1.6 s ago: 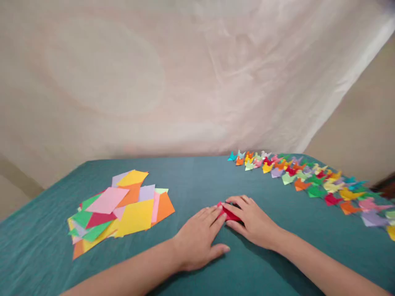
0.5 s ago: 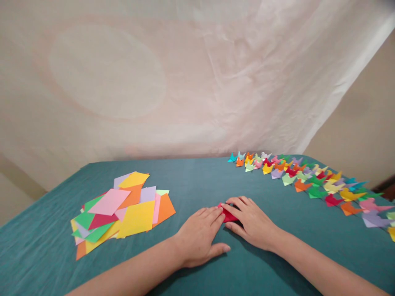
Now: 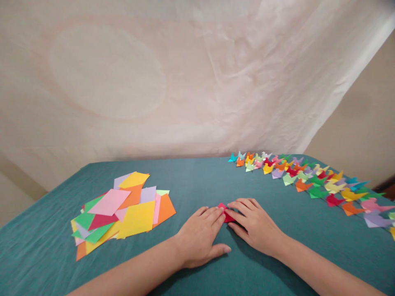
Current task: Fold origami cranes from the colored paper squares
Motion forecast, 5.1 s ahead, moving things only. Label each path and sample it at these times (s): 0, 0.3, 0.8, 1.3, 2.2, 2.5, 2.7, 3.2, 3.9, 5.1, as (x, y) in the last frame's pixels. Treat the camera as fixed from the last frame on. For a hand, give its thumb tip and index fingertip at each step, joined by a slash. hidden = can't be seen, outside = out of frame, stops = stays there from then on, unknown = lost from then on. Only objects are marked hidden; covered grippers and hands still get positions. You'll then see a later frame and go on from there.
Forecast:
left hand: (232, 251)/(229, 217) (233, 252)/(229, 218) (233, 253)/(229, 218) (232, 253)/(229, 217) (232, 256)/(231, 221) (229, 254)/(226, 223) (224, 255)/(220, 224) (218, 255)/(210, 225) (211, 227)/(207, 221) (220, 218)/(225, 222)
right hand: (232, 224)/(225, 214) (235, 226)/(226, 222) (239, 230)/(225, 223) (262, 229)/(242, 228) (242, 230)/(228, 222) (241, 231)/(229, 223) (242, 231)/(229, 223) (243, 229)/(230, 226) (255, 217)/(238, 216) (247, 216)/(233, 212)

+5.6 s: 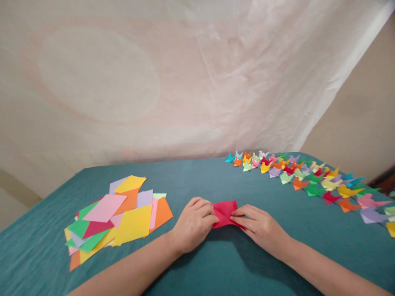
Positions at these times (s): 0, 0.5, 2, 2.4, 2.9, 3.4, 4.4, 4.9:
right hand: (240, 223)/(229, 222) (236, 225)/(233, 228) (238, 211)/(238, 216) (238, 211)/(233, 211) (236, 210)/(232, 212) (236, 211)/(232, 211) (239, 210)/(236, 212) (239, 210)/(236, 212)

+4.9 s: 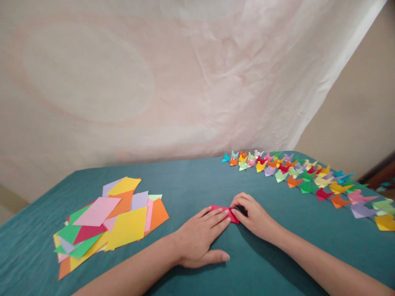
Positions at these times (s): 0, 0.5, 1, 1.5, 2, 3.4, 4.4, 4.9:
right hand: (236, 210)/(232, 212) (236, 209)/(233, 212) (235, 209)/(232, 211) (235, 223)/(224, 225) (232, 227)/(222, 223) (238, 227)/(233, 227) (242, 212)/(234, 214) (231, 223)/(228, 212)

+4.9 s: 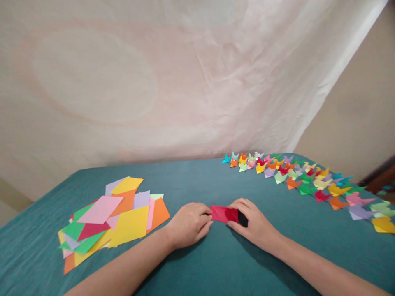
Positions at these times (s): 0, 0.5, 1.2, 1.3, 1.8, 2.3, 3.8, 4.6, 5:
left hand: (211, 224)/(213, 223) (212, 223)/(222, 208) (216, 225)/(220, 221) (215, 224)/(219, 221) (211, 224)/(218, 220) (217, 227)/(222, 223) unknown
right hand: (231, 223)/(228, 212) (231, 226)/(227, 222) (237, 218)/(226, 221) (238, 218)/(227, 221) (238, 222)/(225, 219) (233, 221)/(227, 222) (229, 207)/(229, 210) (228, 206)/(227, 208) (228, 206)/(226, 208)

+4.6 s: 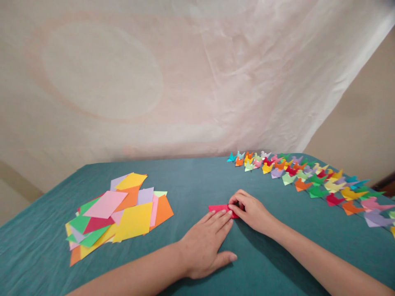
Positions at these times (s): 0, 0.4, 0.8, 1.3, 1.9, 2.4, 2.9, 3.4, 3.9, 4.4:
right hand: (233, 206)/(231, 208) (232, 206)/(231, 208) (232, 206)/(231, 208) (232, 206)/(231, 208) (232, 206)/(231, 208) (231, 206)/(231, 208) (231, 206)/(231, 208) (231, 206)/(231, 208) (238, 214)/(228, 218) (231, 220)/(223, 219)

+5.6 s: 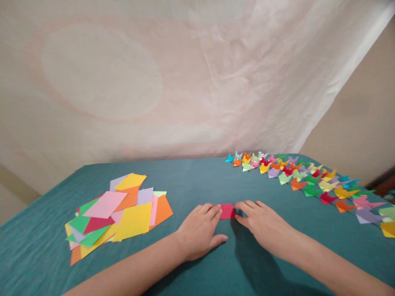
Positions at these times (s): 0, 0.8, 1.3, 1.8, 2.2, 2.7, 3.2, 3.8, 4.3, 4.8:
red origami paper: (225, 211) (222, 211) (221, 212) (219, 213) (218, 213) (221, 211) (232, 200) (231, 203) (229, 204) (228, 203)
left hand: (229, 239)/(225, 213) (227, 243)/(227, 218) (223, 233)/(217, 224) (215, 231)/(210, 226) (214, 218)/(210, 214) (215, 217)/(213, 207) (221, 191)/(217, 182) (227, 206)/(227, 191) (225, 204)/(228, 198) (226, 203)/(228, 199)
right hand: (245, 219)/(238, 221) (234, 223)/(224, 217) (234, 225)/(225, 217) (234, 224)/(226, 218) (231, 215)/(222, 211) (229, 215)/(223, 201) (234, 198)/(236, 203) (230, 208)/(229, 215) (237, 206)/(236, 196) (242, 203)/(242, 199)

